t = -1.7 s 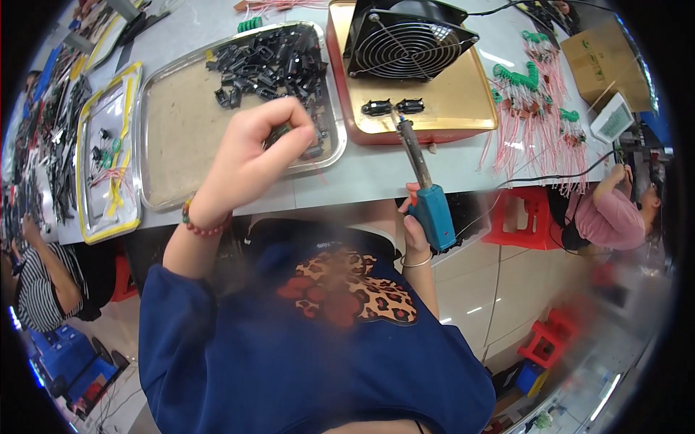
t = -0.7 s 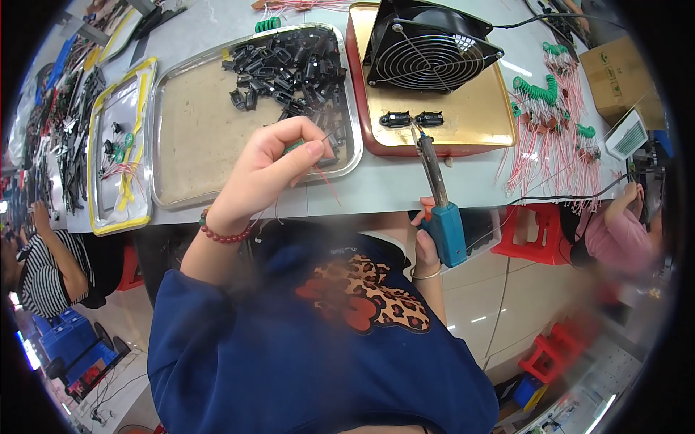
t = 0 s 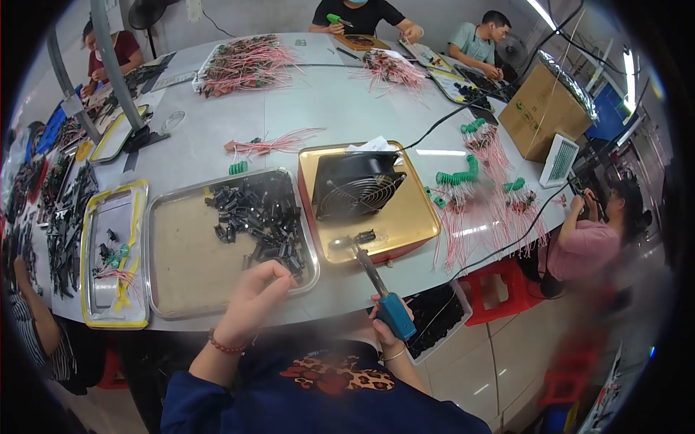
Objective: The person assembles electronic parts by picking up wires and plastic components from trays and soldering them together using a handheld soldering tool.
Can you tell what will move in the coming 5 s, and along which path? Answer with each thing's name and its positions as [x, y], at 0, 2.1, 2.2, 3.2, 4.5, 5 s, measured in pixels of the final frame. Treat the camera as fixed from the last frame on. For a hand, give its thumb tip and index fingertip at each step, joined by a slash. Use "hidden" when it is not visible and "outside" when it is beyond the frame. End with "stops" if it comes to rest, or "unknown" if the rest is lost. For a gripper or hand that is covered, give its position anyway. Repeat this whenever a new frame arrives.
small green circuit board with wires: hidden [267, 277] [266, 277] [279, 248] [312, 232] [312, 233]
left hand: [288, 283]/[291, 289] [274, 281]/[284, 273] [275, 282]/[284, 274] [301, 248]/[291, 252] [328, 233]/[320, 234] [332, 233]/[325, 234]
right hand: [373, 311]/[377, 305] [370, 327]/[373, 305] [370, 327]/[373, 305] [369, 327]/[370, 307] [368, 324]/[371, 319] [372, 326]/[376, 320]

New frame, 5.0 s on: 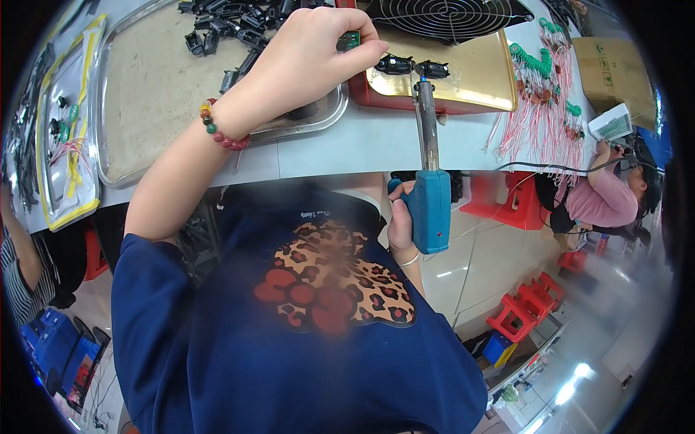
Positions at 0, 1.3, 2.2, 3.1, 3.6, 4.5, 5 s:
blue soldering gun: [432, 182] [457, 189] [457, 191] [456, 181] [460, 180] [452, 170] [452, 169]
small green circuit board with wires: [349, 41] [352, 41] [350, 38] [359, 25] hidden hidden hidden
left hand: [384, 48]/[367, 49] [385, 48]/[367, 46] [379, 48]/[362, 43] [345, 54]/[364, 47] [363, 51]/[367, 44] stops
right hand: [394, 194]/[402, 188] [416, 211]/[426, 186] [415, 214]/[429, 183] [419, 212]/[441, 173] [426, 212]/[446, 174] [422, 194]/[430, 183] [419, 197]/[427, 183]

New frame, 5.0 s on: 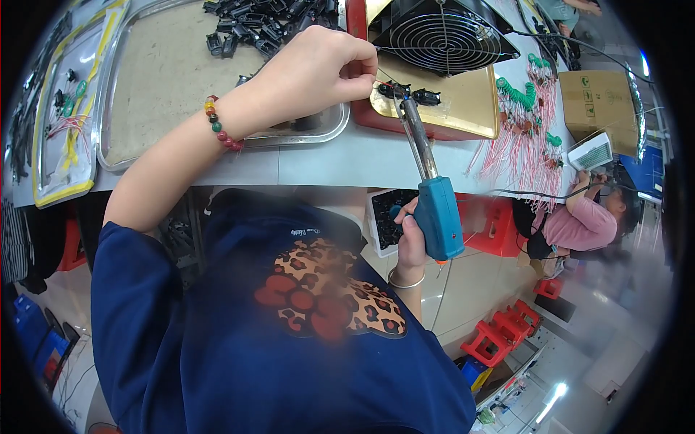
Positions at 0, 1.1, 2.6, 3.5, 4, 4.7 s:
blue soldering gun: [435, 190] [448, 203] [397, 223] [390, 219] [382, 215] [381, 223]
right hand: [403, 215]/[411, 202] [412, 230]/[421, 195] [377, 235]/[379, 216] [365, 219]/[371, 220] [356, 220]/[364, 214] [359, 235]/[366, 219]

